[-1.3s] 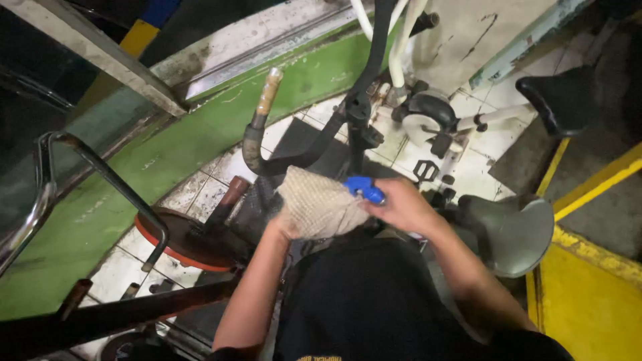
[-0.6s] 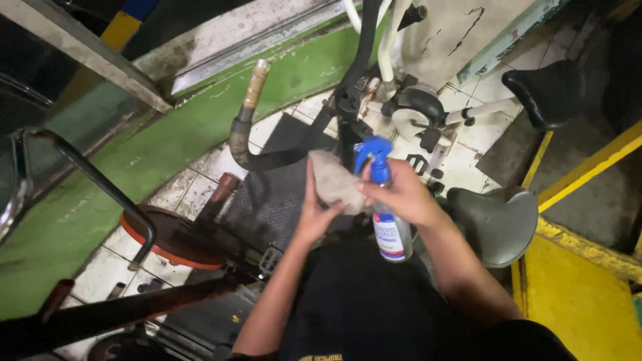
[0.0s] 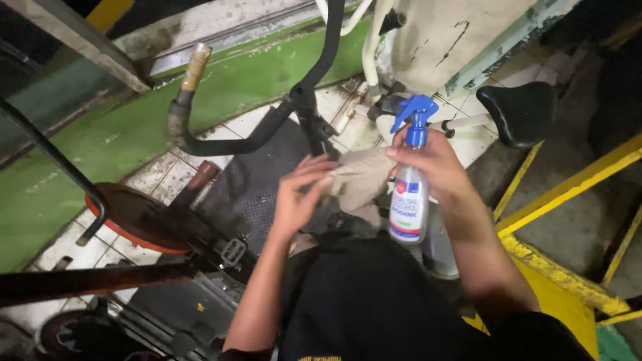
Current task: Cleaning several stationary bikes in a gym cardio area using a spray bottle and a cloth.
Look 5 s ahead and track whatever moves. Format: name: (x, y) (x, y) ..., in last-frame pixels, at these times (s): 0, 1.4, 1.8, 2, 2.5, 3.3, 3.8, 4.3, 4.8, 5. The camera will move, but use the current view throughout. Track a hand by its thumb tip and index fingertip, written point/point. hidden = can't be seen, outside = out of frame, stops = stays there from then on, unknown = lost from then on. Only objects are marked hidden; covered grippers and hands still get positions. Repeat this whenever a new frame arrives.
beige cloth: (358, 180) (270, 183) (300, 157) (303, 154) (322, 131) (331, 130) (337, 128) (329, 126) (308, 156) (306, 140)
spray bottle with blue trigger: (410, 183) (331, 203) (342, 187) (363, 177) (408, 191) (392, 194) (391, 203) (388, 225) (383, 202) (379, 201)
left hand: (331, 179)/(335, 175) (264, 180)/(276, 169) (316, 170)/(307, 152) (317, 159)/(312, 149) (329, 133)/(311, 122) (313, 135)/(322, 132) (310, 123)/(324, 117) (332, 135)/(328, 126) (296, 157)/(302, 165) (317, 143)/(311, 135)
right hand: (393, 152)/(397, 146) (316, 177)/(318, 165) (316, 167)/(319, 165) (338, 156)/(337, 152) (393, 167)/(389, 164) (383, 173)/(382, 170) (383, 181)/(383, 184) (379, 201)/(380, 209) (373, 177)/(375, 184) (368, 178)/(366, 183)

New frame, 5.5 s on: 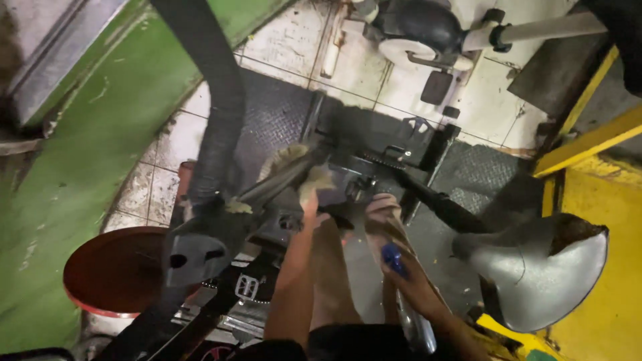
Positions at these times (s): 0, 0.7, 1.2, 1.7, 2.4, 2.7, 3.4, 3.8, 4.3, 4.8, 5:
beige cloth: (299, 172) (330, 220) outside outside outside outside outside outside outside (375, 174) (288, 152)
spray bottle with blue trigger: (409, 306) (403, 295) outside outside outside outside outside outside outside outside outside
left hand: (328, 210)/(311, 181) (330, 246)/(308, 221) outside outside outside outside outside outside outside outside outside/(362, 360)
right hand: (388, 267)/(392, 248) (398, 275)/(399, 244) outside outside (546, 360)/(512, 330) outside outside outside outside (384, 200)/(348, 195) (322, 162)/(312, 155)

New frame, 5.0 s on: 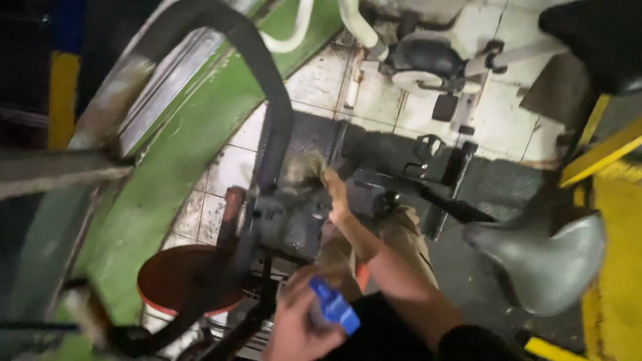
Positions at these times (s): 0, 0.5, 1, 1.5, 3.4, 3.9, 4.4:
beige cloth: (303, 168) (330, 165) (344, 172) (325, 186) (418, 201) (386, 199) (441, 206)
spray bottle with blue trigger: (329, 309) (315, 293) (329, 282) (328, 280) hidden hidden (343, 293)
left hand: (340, 322)/(334, 285) (329, 290)/(325, 274) (350, 286)/(339, 264) (347, 284)/(340, 263) unknown
right hand: (331, 176)/(323, 171) (341, 159)/(330, 158) (354, 181)/(346, 176) (349, 188)/(327, 179) (401, 230)/(407, 214) (380, 220)/(381, 203) (418, 218)/(433, 208)

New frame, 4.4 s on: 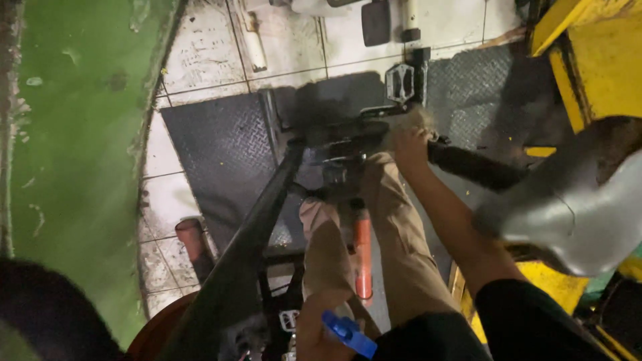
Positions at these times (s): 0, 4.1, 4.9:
beige cloth: (411, 125) (354, 61) (355, 174)
spray bottle with blue trigger: (347, 332) (339, 298) (300, 351)
left hand: (346, 323)/(341, 304) (343, 327)/(340, 313) outside/(293, 332)
right hand: (393, 152)/(404, 131) (361, 81)/(371, 67) (362, 188)/(357, 174)

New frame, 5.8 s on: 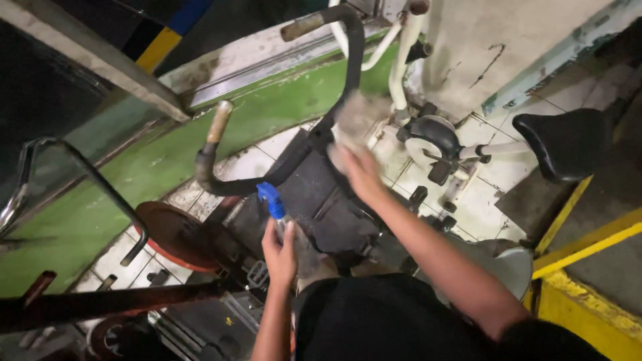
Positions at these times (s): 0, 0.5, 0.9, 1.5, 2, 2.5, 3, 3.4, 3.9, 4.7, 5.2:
beige cloth: (358, 122) (344, 140) (335, 153) (368, 148) (408, 87) (416, 235) (422, 287) (473, 285) outside outside outside
spray bottle with blue trigger: (286, 229) (247, 249) (184, 219) (183, 206) (243, 213) (367, 247) (390, 272) (379, 247) (399, 253) (540, 352) outside
left hand: (292, 224)/(290, 218) (251, 240)/(251, 235) (197, 220)/(192, 205) (185, 202)/(195, 194) (248, 210)/(250, 196) (377, 259)/(377, 239) (398, 286)/(404, 274) (383, 261)/(389, 253) (403, 266)/(404, 256) outside/(538, 351) outside
right hand: (345, 150)/(337, 145) (331, 165)/(337, 172) (332, 152)/(337, 162) (377, 148)/(374, 154) (441, 94)/(436, 79) (451, 237)/(425, 222) (413, 297)/(414, 278) (451, 295)/(465, 280) (620, 307)/(634, 303) outside outside

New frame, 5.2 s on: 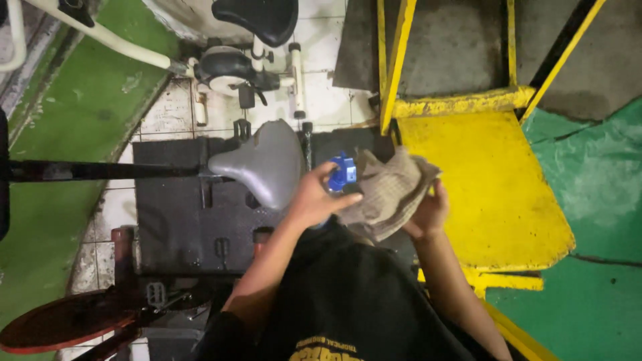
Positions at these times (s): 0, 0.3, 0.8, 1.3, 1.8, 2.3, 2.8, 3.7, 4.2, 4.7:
beige cloth: (389, 194) (388, 164) (357, 102) (308, 167) (263, 181) (277, 198) (248, 222) (208, 331) (209, 343) outside
spray bottle with blue trigger: (336, 183) (341, 173) (363, 117) (350, 162) (313, 315) (278, 350) outside outside outside outside
left hand: (359, 199)/(350, 174) (362, 174)/(360, 157) (384, 123)/(370, 110) (368, 160)/(334, 142) (330, 310)/(283, 304) (284, 331)/(258, 330) outside outside outside outside
right hand: (444, 180)/(411, 161) (433, 141)/(402, 132) (411, 106)/(394, 112) (360, 127)/(339, 126) (269, 187)/(246, 193) (278, 177)/(252, 172) (239, 193)/(215, 184) (217, 353)/(190, 306) outside/(202, 319) outside

